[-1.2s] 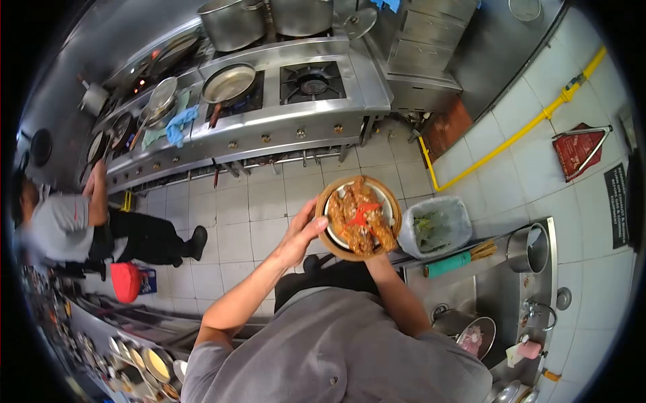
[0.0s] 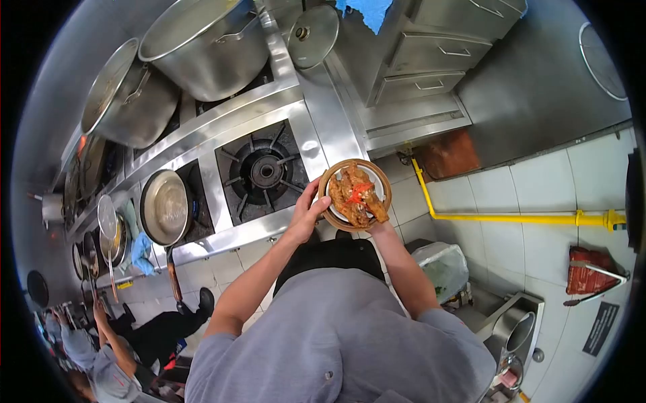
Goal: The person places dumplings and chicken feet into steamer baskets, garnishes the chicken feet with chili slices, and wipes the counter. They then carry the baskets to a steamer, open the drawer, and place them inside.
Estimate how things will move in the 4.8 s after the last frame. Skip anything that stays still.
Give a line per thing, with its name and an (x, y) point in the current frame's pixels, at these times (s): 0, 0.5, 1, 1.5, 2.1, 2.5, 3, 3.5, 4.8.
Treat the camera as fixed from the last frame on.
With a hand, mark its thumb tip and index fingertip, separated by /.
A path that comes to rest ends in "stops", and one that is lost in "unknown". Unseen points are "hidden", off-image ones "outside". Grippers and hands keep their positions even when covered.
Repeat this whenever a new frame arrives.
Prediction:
light bamboo steamer basket of chicken feet: (354, 194) (330, 160) (317, 162) (323, 159) (328, 159) (336, 138) (426, 123) (410, 96) (401, 84)
dark bamboo steamer basket of chicken feet: hidden hidden (335, 173) (335, 172) (334, 179) (333, 171) (326, 164) (326, 164) (363, 137)
stainless steel steamer drawer with slatted rack: (417, 88) (417, 88) (423, 95) (439, 130) stops
left hand: (326, 198)/(326, 180) (303, 171)/(300, 159) (289, 175)/(295, 167) (295, 174)/(295, 168) (306, 183)/(298, 174) (305, 178)/(297, 159) (295, 224)/(293, 218) (311, 249)/(308, 243) (318, 245)/(316, 242)
right hand: (367, 190)/(353, 180) (367, 142)/(366, 138) (422, 104)/(427, 98) (455, 174)/(458, 171) (349, 136)/(352, 136) (370, 113)/(374, 120) (449, 119)/(449, 128) (424, 101)/(423, 108) (390, 124)/(386, 129)

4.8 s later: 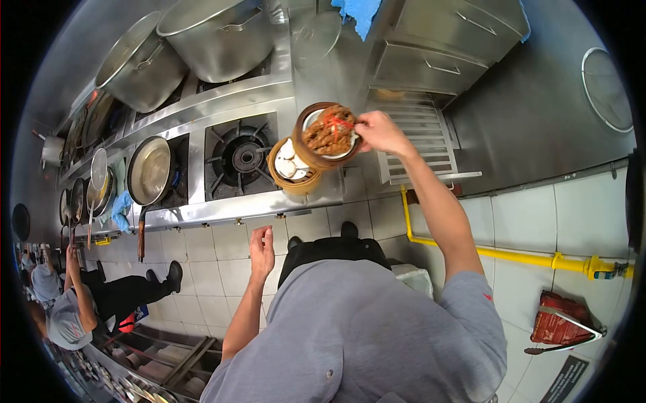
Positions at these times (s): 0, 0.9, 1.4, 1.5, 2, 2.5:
dark bamboo steamer basket of chicken feet: (328, 134) (426, 104) (421, 97) stops
bamboo steamer basket of three white dumplings: (294, 164) (294, 164) (294, 164) (294, 164) (278, 153) (393, 129)
bamboo steamer basket of white dumplings: hidden hidden hidden hidden (301, 183) (297, 168)
left hand: (269, 230)/(271, 228) (278, 242)/(279, 242) (275, 237)/(275, 237) (277, 230)/(276, 228) (275, 184)/(274, 183) (282, 176)/(278, 178)
right hand: (358, 126)/(354, 131) (436, 109)/(437, 115) (365, 129)/(365, 131) (336, 141)/(339, 143) (314, 141)/(316, 145) (419, 127)/(417, 134)

